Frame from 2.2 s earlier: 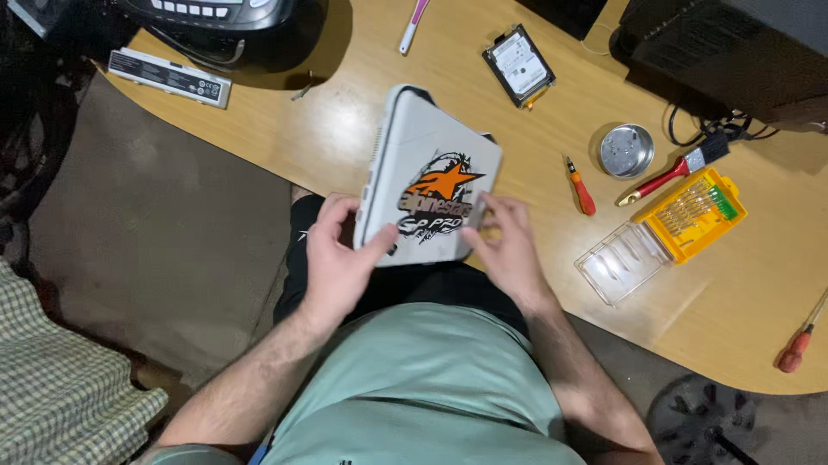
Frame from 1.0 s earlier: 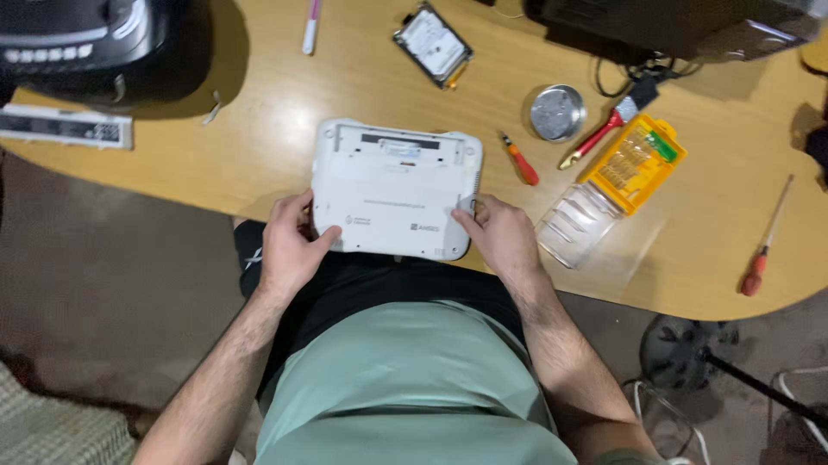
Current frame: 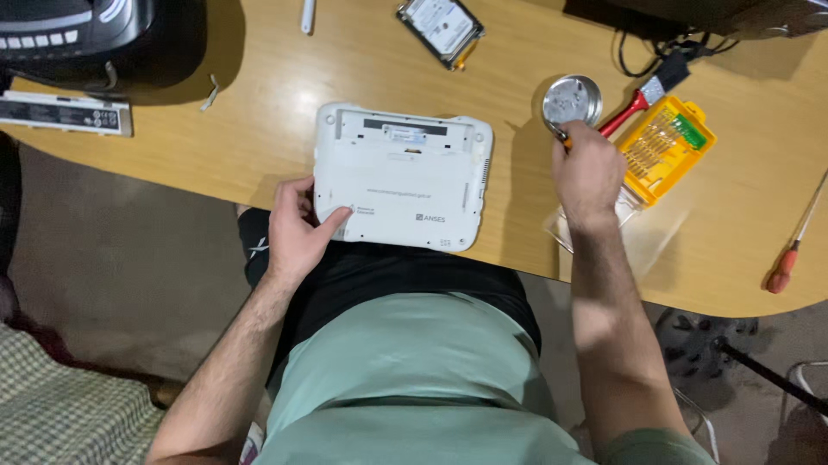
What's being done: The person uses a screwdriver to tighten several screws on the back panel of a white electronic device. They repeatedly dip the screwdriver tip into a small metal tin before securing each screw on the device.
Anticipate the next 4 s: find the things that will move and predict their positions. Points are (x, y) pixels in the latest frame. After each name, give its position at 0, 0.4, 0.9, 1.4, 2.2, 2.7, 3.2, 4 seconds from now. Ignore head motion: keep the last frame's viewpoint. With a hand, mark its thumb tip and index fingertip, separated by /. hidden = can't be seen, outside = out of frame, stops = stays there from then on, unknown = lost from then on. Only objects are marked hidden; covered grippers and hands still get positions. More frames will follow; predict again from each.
orange-red bit screwdriver: (565, 141) (534, 199) (553, 235) (589, 212) (566, 203) (587, 204) (591, 203) (559, 238)
small round metal tin: (572, 103) (537, 162) (522, 194) stops
left hand: (347, 213)/(310, 182) (334, 204)/(310, 182) (340, 198)/(311, 167) (346, 181)/(317, 146) (348, 179)/(317, 146) (509, 402)/(542, 428) (508, 418)/(528, 440) (508, 244)/(513, 222)
right hand: (559, 140)/(562, 133) (528, 201)/(528, 192) (552, 242)/(558, 232) (580, 209)/(587, 206) (553, 198)/(574, 196) (585, 195)/(589, 203) (596, 194)/(602, 202) (566, 233)/(565, 236)

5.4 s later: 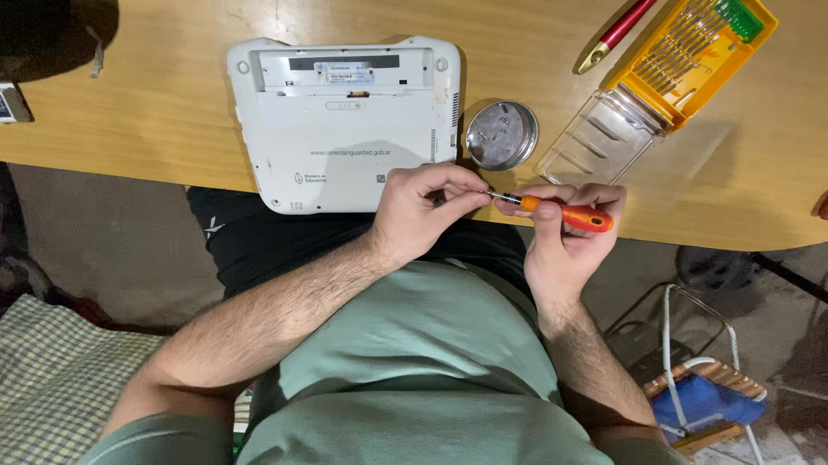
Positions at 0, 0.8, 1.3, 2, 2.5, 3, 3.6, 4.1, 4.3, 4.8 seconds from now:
white netbook laptop: (345, 127) (345, 127) (345, 127) (345, 127) (345, 127) (345, 127) (345, 127) (332, 118) stops
orange-red bit screwdriver: (556, 211) (551, 212) (553, 220) (537, 231) (533, 233) (530, 233) (538, 180) (472, 60) (463, 68) (445, 67)
left hand: (486, 198)/(485, 189) (485, 204)/(485, 188) (474, 193)/(490, 186) (469, 194)/(486, 190) (471, 196)/(485, 187) (472, 199)/(483, 186) (435, 169)/(439, 157) (400, 118)/(394, 77) (404, 116)/(398, 78) (414, 121)/(398, 75)
right hand: (547, 199)/(577, 202) (538, 199)/(571, 204) (533, 209)/(574, 214) (508, 223)/(554, 230) (502, 226)/(548, 236) (505, 220)/(549, 236) (506, 171)/(557, 173) (442, 54)/(487, 44) (434, 62)/(472, 54) (425, 69)/(442, 53)

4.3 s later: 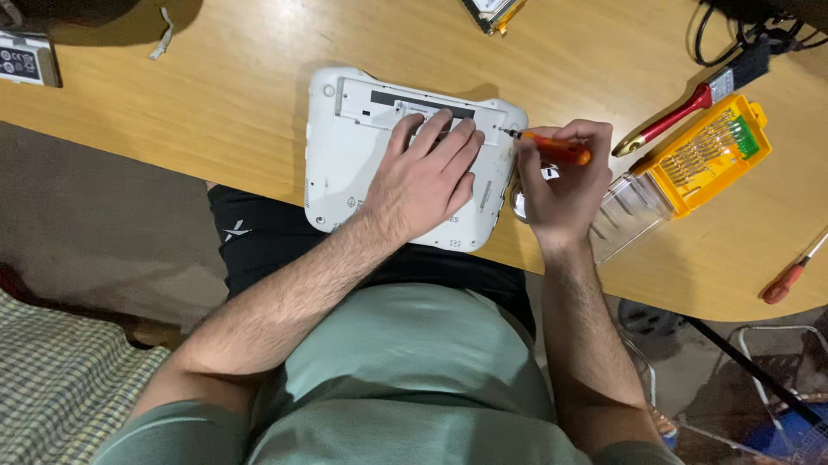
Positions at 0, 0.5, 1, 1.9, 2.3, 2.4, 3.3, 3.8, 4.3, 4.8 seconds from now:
orange-red bit screwdriver: (550, 146) (537, 143) (534, 143) (511, 128) stops
right hand: (523, 134)/(561, 137) (513, 138)/(541, 133) (513, 140)/(535, 135) (504, 132)/(529, 137) (510, 129)/(541, 154) (508, 127)/(542, 153) (511, 133)/(546, 142) (511, 132)/(535, 143) (516, 131)/(535, 137) (519, 135)/(531, 132)

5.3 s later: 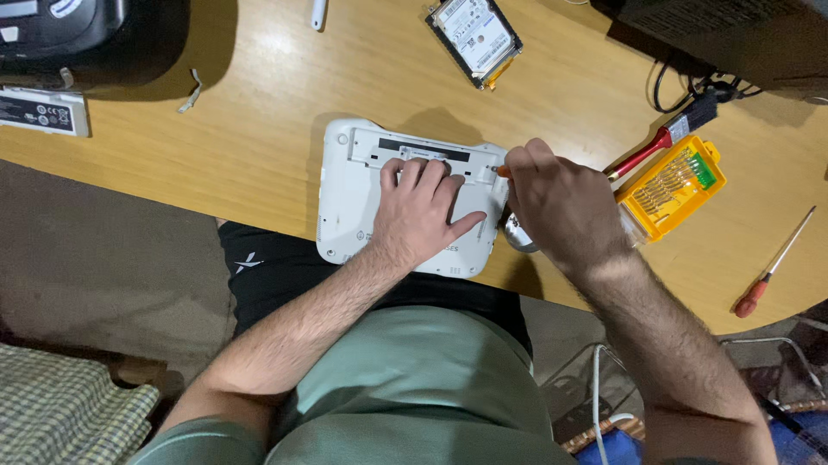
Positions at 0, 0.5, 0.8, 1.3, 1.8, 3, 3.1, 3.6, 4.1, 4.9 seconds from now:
orange-red bit screwdriver: (503, 171) (502, 172) (502, 169) (499, 170) hidden (583, 262) (583, 261) (578, 248) (591, 247) (537, 266)
left hand: (483, 211)/(457, 181) (478, 212)/(456, 181) (481, 211)/(456, 181) (480, 213)/(457, 181) (481, 209)/(460, 179) (481, 209)/(481, 176) (483, 207)/(483, 176) (484, 207)/(485, 178) (483, 208)/(482, 177) (492, 261)/(491, 260)
right hand: (506, 175)/(524, 173) (504, 170)/(522, 179) (502, 174)/(521, 182) (508, 172)/(522, 187) (500, 172)/(510, 179) (580, 255)/(575, 251) (572, 253)/(584, 248) (563, 242)/(586, 242) (578, 239)/(598, 240) (528, 261)/(547, 261)

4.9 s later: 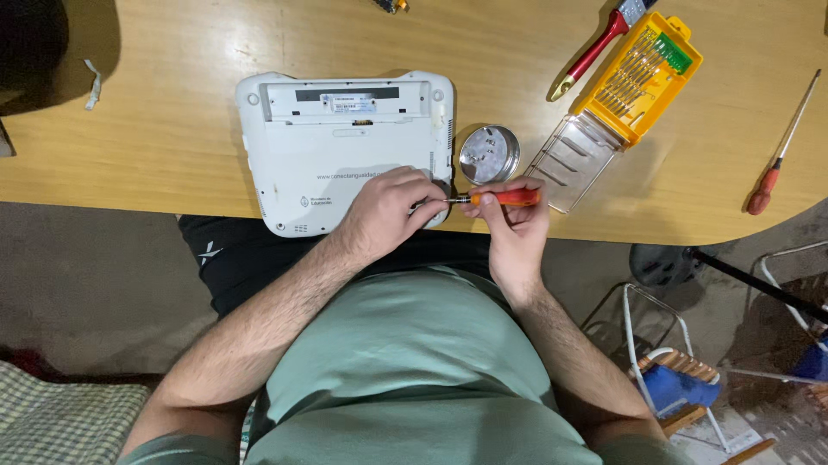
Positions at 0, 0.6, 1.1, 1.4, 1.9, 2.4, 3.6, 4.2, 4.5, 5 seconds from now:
orange-red bit screwdriver: (499, 198) (499, 202) (498, 204) (495, 203) (495, 205) (464, 123) (422, 94) (395, 86) (381, 88) (375, 85)
left hand: (446, 201)/(445, 200) (444, 200)/(443, 196) (447, 205)/(439, 198) (448, 206)/(439, 199) (446, 207)/(439, 194) (406, 145)/(391, 123) (413, 144)/(379, 90) (417, 142)/(381, 87) (401, 136)/(381, 88) (410, 146)/(374, 91)
right hand: (488, 194)/(509, 190) (486, 197)/(513, 193) (484, 198)/(512, 195) (480, 199)/(509, 195) (480, 198)/(509, 195) (446, 116)/(477, 113) (407, 85)/(435, 79) (393, 76)/(393, 82) (386, 80)/(385, 89) (386, 75)/(399, 87)

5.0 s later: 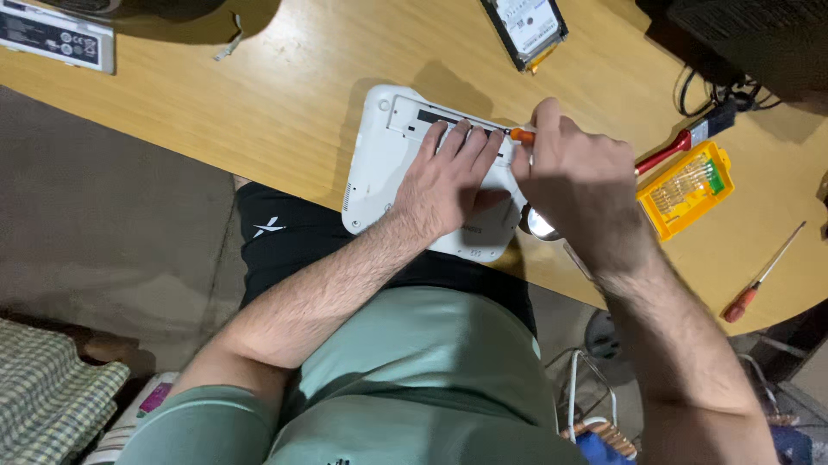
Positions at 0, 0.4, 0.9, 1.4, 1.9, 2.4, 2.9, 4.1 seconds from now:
orange-red bit screwdriver: (520, 136) (519, 134) (513, 133) (516, 135) (511, 133) (514, 134) (513, 137) (556, 246)
right hand: (534, 131)/(542, 145) (537, 133)/(543, 143) (527, 133)/(534, 139) (524, 135)/(532, 135) (522, 136)/(526, 132) (528, 141)/(532, 133) (522, 140)/(529, 136) (531, 229)/(541, 228)

